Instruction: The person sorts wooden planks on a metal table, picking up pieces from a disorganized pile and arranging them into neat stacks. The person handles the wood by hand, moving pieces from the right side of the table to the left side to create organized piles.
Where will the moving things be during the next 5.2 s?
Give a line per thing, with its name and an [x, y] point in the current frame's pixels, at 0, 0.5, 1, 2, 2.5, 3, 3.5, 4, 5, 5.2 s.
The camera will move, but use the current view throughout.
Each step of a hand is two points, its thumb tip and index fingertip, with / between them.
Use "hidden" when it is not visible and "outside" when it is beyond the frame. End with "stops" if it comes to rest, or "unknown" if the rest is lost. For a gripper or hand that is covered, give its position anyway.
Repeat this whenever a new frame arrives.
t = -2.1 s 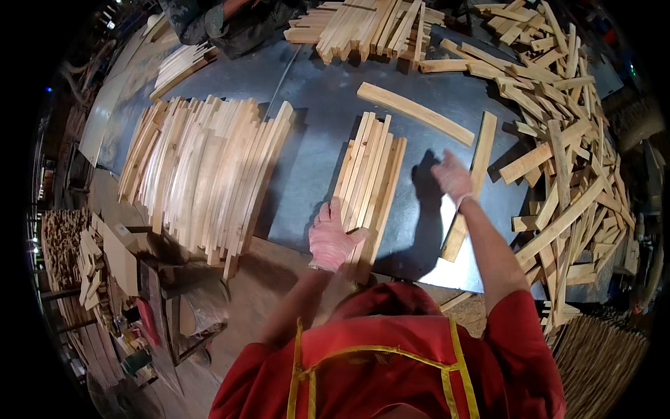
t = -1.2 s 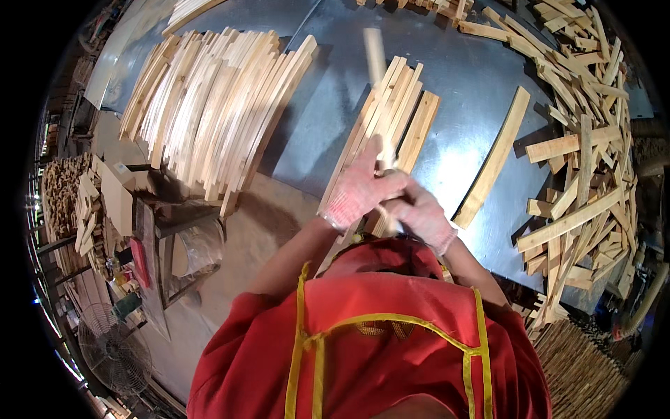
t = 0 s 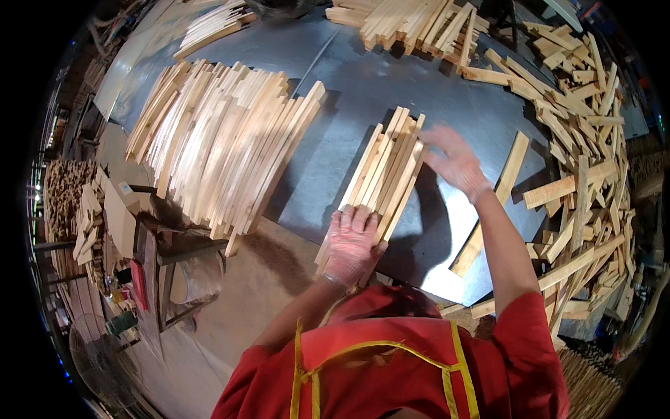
bundle of wooden planks: [379, 183] [370, 193] [370, 193] [380, 185] [377, 177] [385, 175] [395, 193] stops
long yellowish plank: [497, 199] [497, 199] [497, 199] [497, 199] [479, 203] [399, 187] [401, 193] hidden hidden hidden
greyish wooden plank: [582, 196] [582, 196] [582, 196] [582, 196] [582, 196] [582, 196] [497, 225] [358, 165] [355, 188] [355, 188]
orange-tinted wooden plank: [567, 184] [567, 184] [567, 184] [567, 184] [567, 184] [567, 184] [535, 200] [460, 217] [462, 216] [449, 205]
long wooden plank: hidden hidden hidden hidden [581, 182] [581, 182] [581, 182] [581, 182] [575, 192] [556, 190]
smooth wooden plank: [565, 269] [565, 269] [558, 280] [579, 257] stops
left hand: [383, 244]/[376, 212] [286, 187]/[279, 165] [373, 260]/[375, 226] [360, 241]/[337, 207] [355, 237]/[343, 208] [357, 237]/[342, 205] [452, 251]/[454, 243] [337, 208]/[336, 191] [418, 261]/[426, 237] [410, 261]/[415, 230]
right hand: [430, 155]/[426, 135] [515, 286]/[539, 286] [515, 299]/[537, 305] [408, 210]/[420, 195] [420, 242]/[446, 225] [512, 208]/[517, 196] [498, 217]/[506, 200] [443, 231]/[445, 222] [558, 175]/[552, 175] [534, 191]/[532, 187]

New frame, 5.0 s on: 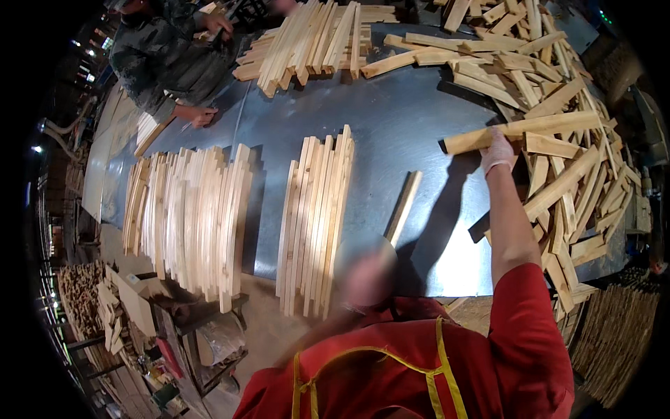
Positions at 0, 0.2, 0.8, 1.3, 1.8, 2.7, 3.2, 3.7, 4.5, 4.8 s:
bundle of wooden planks: [316, 220] [316, 220] [316, 220] [316, 220] [316, 220] [309, 239] [317, 224] [314, 227] [322, 241] [322, 236]
orange-tinted wooden plank: [401, 215] [379, 210] [284, 235] [287, 236] [373, 212] [194, 233] hidden hidden hidden hidden
long wooden plank: [520, 130] [494, 140] [370, 219] [340, 223] [340, 223] hidden hidden hidden hidden hidden
smooth wooden plank: [560, 186] [560, 186] [560, 186] [560, 186] [541, 193] [349, 232] [343, 218] [343, 218] hidden hidden
left hand: [382, 271]/[380, 247] [372, 275]/[365, 245] [307, 264]/[309, 247] [305, 252]/[317, 243] [381, 240]/[384, 222] [211, 248]/[200, 242] [308, 255]/[281, 236] [342, 279]/[339, 256] [305, 270]/[296, 264] [297, 246]/[282, 238]
right hand: [495, 123]/[491, 126] [472, 153]/[472, 150] [367, 258]/[378, 243] [360, 261]/[362, 245] [513, 203]/[520, 203] [343, 291]/[366, 260] [381, 236]/[381, 228] [525, 144]/[516, 141] [364, 262]/[362, 243] [360, 252]/[369, 235]

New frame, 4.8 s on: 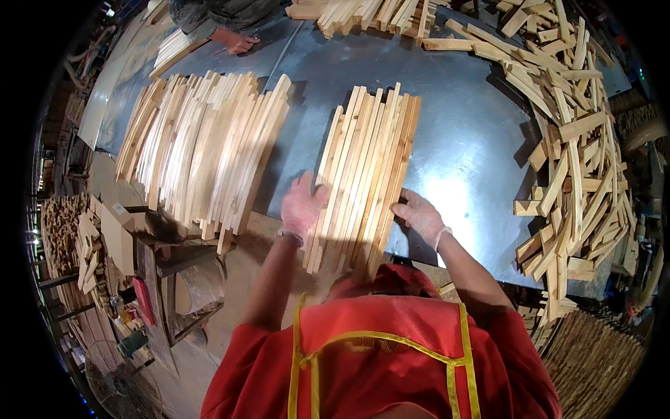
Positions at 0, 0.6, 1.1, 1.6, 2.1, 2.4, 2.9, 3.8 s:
bundle of wooden planks: [361, 180] [366, 167] [350, 165] [373, 170] [367, 178] [367, 178] [362, 162] [406, 95]
brown knotted plank: [396, 183] [411, 186] [387, 173] [350, 134] [283, 151] [278, 158] stops
narrow wooden plank: hidden hidden [439, 173] [361, 135] [291, 150] [283, 157] stops
left hand: [324, 187]/[308, 175] [357, 184]/[331, 153] [378, 210]/[387, 203] [336, 209]/[320, 180] [262, 198]/[251, 176] [314, 210]/[293, 190] [334, 200]/[321, 182] [373, 139]/[352, 108]
right hand: [392, 208]/[398, 195] [419, 184]/[418, 167] [444, 175]/[436, 169] [359, 166]/[367, 154] [411, 213]/[419, 201] [392, 217]/[407, 204] [370, 210]/[385, 194] [401, 149]/[406, 144]

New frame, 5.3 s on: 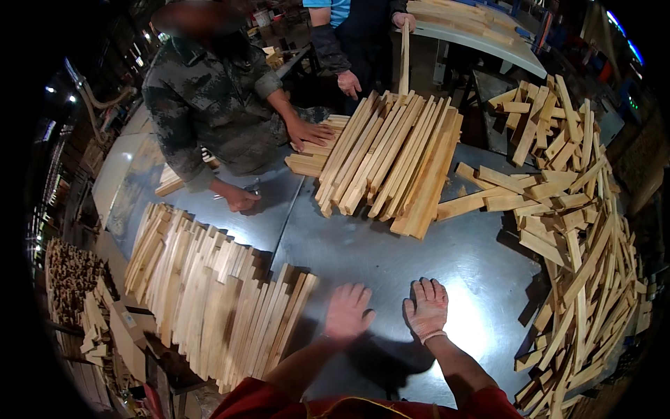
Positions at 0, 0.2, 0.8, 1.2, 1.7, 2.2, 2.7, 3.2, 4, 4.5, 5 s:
short pale plank: hidden hidden hidden hidden hidden hidden hidden hidden [560, 405] [559, 385] [455, 368]
tan wooden plank: hidden hidden hidden hidden hidden hidden hidden hidden hidden [589, 262] [560, 324]
left hand: [372, 314]/[368, 292] [372, 312]/[368, 289] [372, 310]/[368, 289] [370, 311]/[367, 290] [370, 311]/[367, 290] [371, 309]/[366, 287] [368, 308]/[366, 285] [403, 333]/[412, 312] [490, 387]/[502, 375] [544, 398]/[551, 387] [447, 396]/[442, 386]

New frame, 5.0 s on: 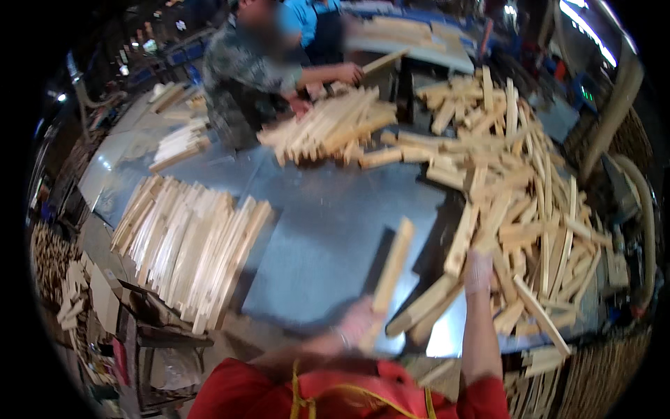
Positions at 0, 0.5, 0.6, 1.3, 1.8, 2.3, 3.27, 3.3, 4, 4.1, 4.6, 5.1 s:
short pale plank: [388, 281] [323, 244] [310, 245] [326, 242] [320, 246] [305, 242] [342, 208] [342, 208] [342, 208] [342, 208] [342, 208] [354, 208]
tan wooden plank: [485, 233] [361, 254] [361, 254] [354, 241] [325, 244] [305, 239] [346, 211] [346, 211] [346, 211] [346, 211] [346, 211] [359, 207]
golden knotted plank: hidden [356, 222] [356, 222] [356, 222] [356, 222] [352, 232] [373, 238] [371, 239] [295, 248] [291, 246] [243, 264] [243, 264]
pale plank with knot: [461, 241] [461, 241] [461, 241] [461, 241] [461, 241] [461, 241] [446, 215] [441, 215] [297, 246] [292, 244] [249, 266] [249, 266]
light wooden plank: hidden hidden hidden hidden hidden hidden [493, 243] [493, 243] [493, 243] [493, 243] [493, 243] [454, 249]
left hand: [387, 313]/[383, 308] [313, 285]/[309, 277] [298, 285]/[294, 275] [314, 284]/[309, 267] [316, 282]/[314, 270] [306, 284]/[301, 273] [367, 263]/[357, 246] [366, 262]/[357, 246] [296, 293]/[285, 280] [289, 290]/[278, 277] [306, 275]/[296, 251] [353, 238]/[347, 225]
right hand: [468, 250]/[473, 243] [431, 286]/[440, 273] [446, 309]/[459, 297] [338, 285]/[348, 262] [330, 295]/[347, 273] [323, 293]/[338, 270] [413, 243]/[431, 242] [422, 236]/[441, 239] [289, 323]/[297, 309] [288, 318]/[296, 302] [419, 283]/[428, 281] [428, 247]/[433, 247]

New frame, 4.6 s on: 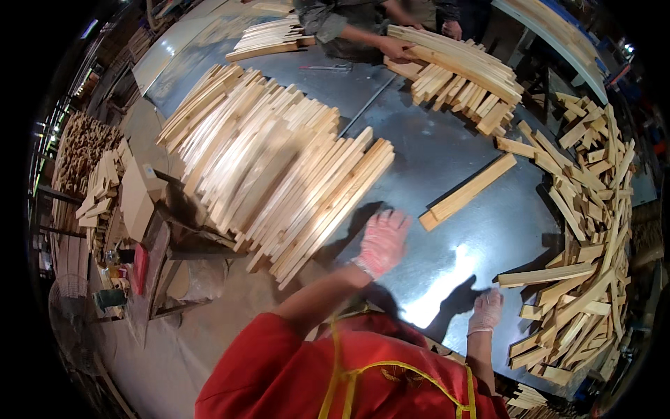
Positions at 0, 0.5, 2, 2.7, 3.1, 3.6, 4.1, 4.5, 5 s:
short pale plank: [467, 190] [480, 194] [463, 185] [463, 185] [463, 185] [463, 185] [463, 185] [465, 179] [474, 165]
tan wooden plank: [471, 194] [484, 194] [462, 191] [462, 191] [462, 191] [462, 191] [462, 191] [471, 183] [479, 170]
light wooden plank: [546, 274] [527, 266] [469, 203] [469, 203] [469, 203] [469, 203] [469, 203] [475, 185] [480, 174]
thin wooden plank: hidden hidden [560, 286] [477, 249] [462, 262] [457, 260] [463, 149] [455, 173] [465, 158]
thin pale plank: hidden hidden [584, 324] [555, 315] [471, 268] [467, 266] [479, 157] [470, 178] [480, 167]
left hand: [406, 246]/[406, 216] [465, 224]/[460, 204] [461, 259]/[470, 233] [442, 275]/[447, 255] [434, 302]/[432, 276] [430, 294]/[428, 272] [425, 175]/[426, 168] [446, 224]/[436, 190] [444, 204]/[451, 169]
right hand: [495, 290]/[500, 289] [518, 260]/[519, 261] [544, 312]/[558, 302] [539, 324]/[554, 316] [441, 294]/[445, 282] [442, 299]/[447, 289] [465, 249]/[478, 233] [451, 207]/[464, 195] [467, 304]/[474, 293]

